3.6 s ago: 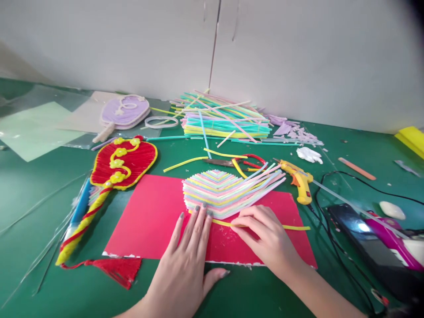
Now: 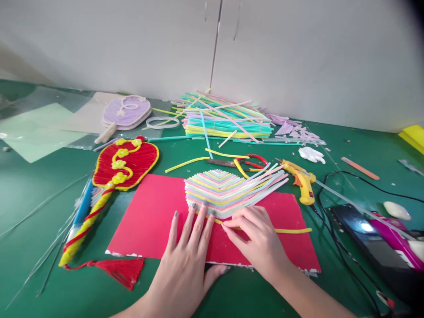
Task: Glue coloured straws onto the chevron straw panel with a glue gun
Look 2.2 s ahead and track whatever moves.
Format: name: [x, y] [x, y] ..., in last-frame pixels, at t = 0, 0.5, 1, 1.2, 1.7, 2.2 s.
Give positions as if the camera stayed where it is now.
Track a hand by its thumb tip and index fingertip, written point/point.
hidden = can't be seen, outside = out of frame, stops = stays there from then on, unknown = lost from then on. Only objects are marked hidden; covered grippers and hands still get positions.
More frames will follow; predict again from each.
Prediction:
long yellow pipe-cleaner straw: [221, 223] [222, 221] [222, 221] [222, 221] [224, 220] [238, 213]
right hand: [229, 223]/[228, 229] [231, 221]/[226, 221] [231, 219]/[226, 222] [231, 218]/[226, 222] [235, 217]/[229, 221] [251, 210]/[247, 211]

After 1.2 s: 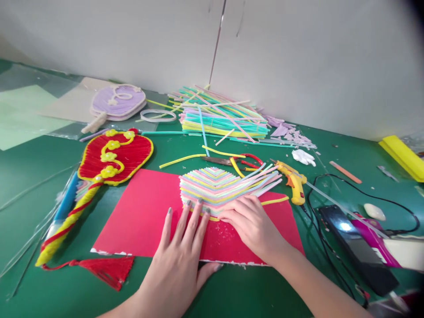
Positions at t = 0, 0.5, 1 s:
long yellow pipe-cleaner straw: [217, 219] [219, 219] [233, 211]
right hand: [226, 216]/[220, 220] [230, 216]/[224, 219] [246, 209]/[242, 210]

